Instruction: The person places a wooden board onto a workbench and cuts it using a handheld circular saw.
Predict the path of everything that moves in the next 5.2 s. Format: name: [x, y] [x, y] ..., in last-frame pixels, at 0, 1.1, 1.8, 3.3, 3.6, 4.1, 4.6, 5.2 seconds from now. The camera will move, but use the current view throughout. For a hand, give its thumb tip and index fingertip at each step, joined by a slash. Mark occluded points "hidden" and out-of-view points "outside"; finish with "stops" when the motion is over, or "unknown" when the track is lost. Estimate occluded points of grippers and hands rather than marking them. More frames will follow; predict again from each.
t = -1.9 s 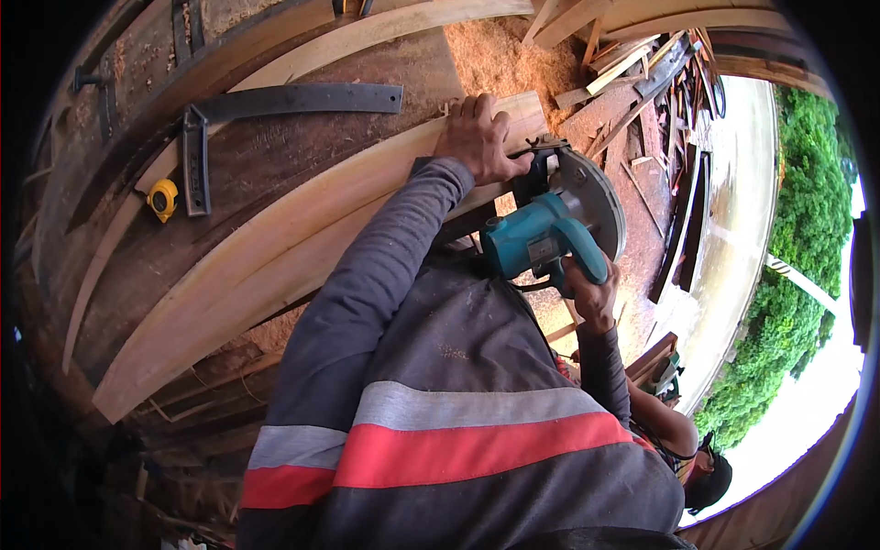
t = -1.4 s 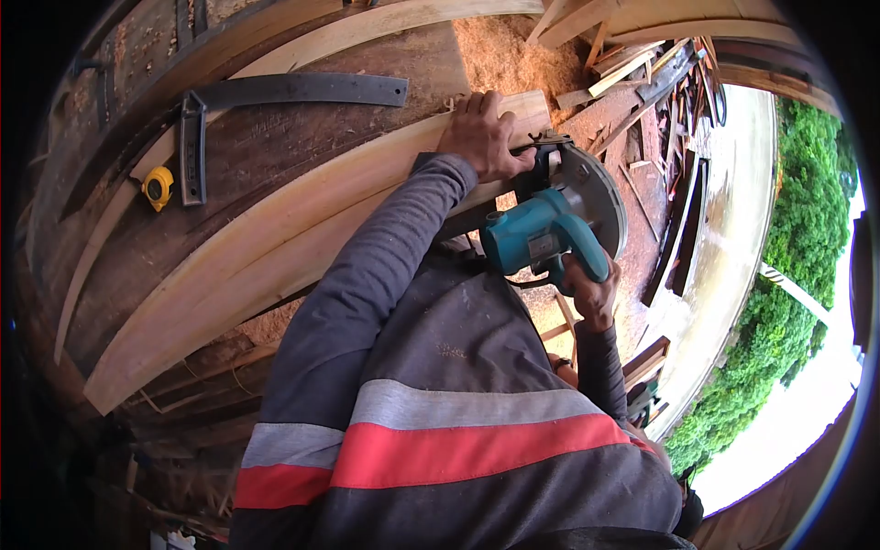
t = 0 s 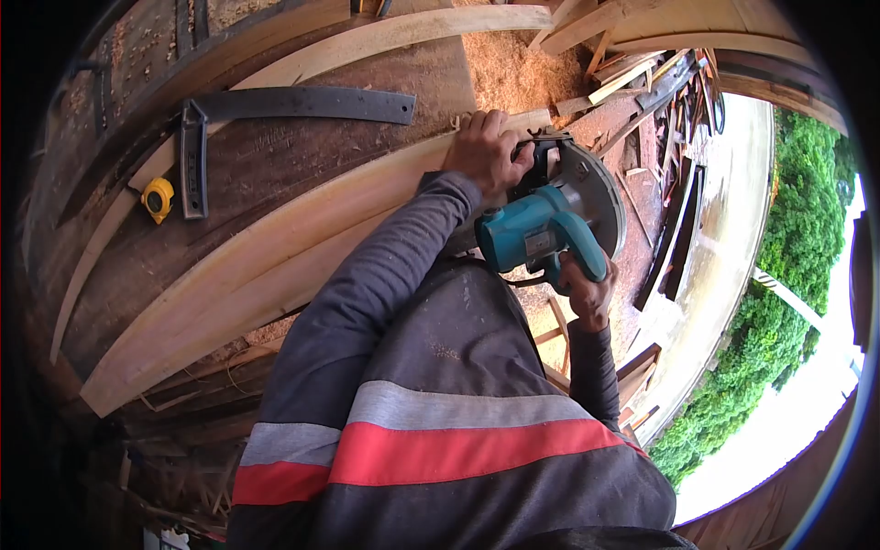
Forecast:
teal handheld circular saw: [550, 220] [546, 201] [543, 187] [559, 158] [583, 173] [587, 191] [599, 258] [594, 281]
left hand: [529, 152]/[513, 141] [514, 147]/[504, 120] [497, 141]/[494, 94] [500, 123]/[494, 80] [482, 114]/[475, 87] [474, 138]/[464, 129] [472, 136]/[463, 127] [559, 123]/[522, 105]
right hand: [564, 257]/[567, 249] [563, 239]/[567, 234] [564, 225]/[565, 220] [568, 198]/[572, 189] [567, 208]/[575, 192] [569, 227]/[572, 206] [587, 297]/[588, 277] [573, 314]/[575, 294]

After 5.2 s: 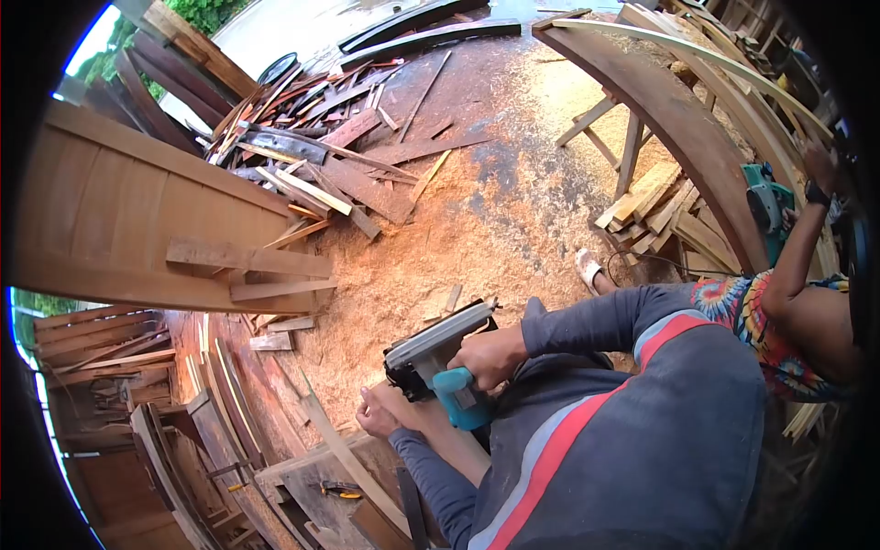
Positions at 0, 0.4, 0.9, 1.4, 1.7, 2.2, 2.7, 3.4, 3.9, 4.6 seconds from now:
teal handheld circular saw: [448, 368] [445, 368] [445, 374] [440, 377] [439, 379] [434, 384] [434, 381] [431, 366] [381, 403] [380, 427]
long wide pale wooden board: [467, 461] [467, 461] [467, 461] [467, 461] [467, 461] [467, 461] [467, 461] [467, 461] [467, 461] [465, 523]
left hand: [363, 388]/[368, 402] [362, 387]/[370, 393] [362, 390]/[364, 387] [362, 392]/[364, 386] [358, 388]/[363, 390] [360, 381]/[358, 382] [368, 425]/[365, 422] [392, 423]/[384, 429] [389, 422]/[383, 430] [381, 471]/[376, 458]
right hand: [483, 383]/[467, 379] [481, 385]/[467, 380] [476, 387]/[464, 383] [477, 387]/[465, 383] [471, 391]/[462, 385] [472, 394]/[453, 388] [470, 389]/[455, 383] [472, 381]/[457, 374] [416, 411]/[404, 404] [403, 436]/[396, 418]

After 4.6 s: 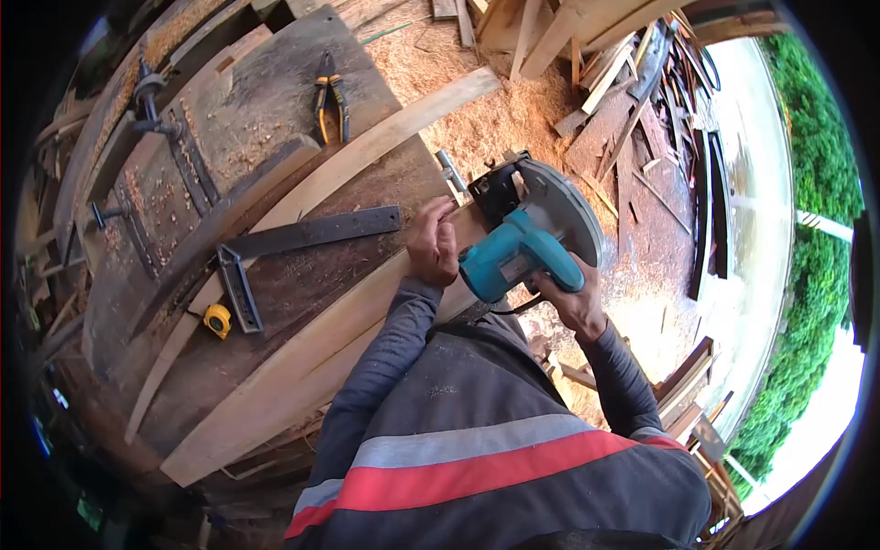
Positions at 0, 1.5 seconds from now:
teal handheld circular saw: [527, 234] [557, 229]
long wide pale wooden board: [334, 330] [320, 349]
right hand: [534, 279]/[543, 261] [587, 258]/[586, 241]

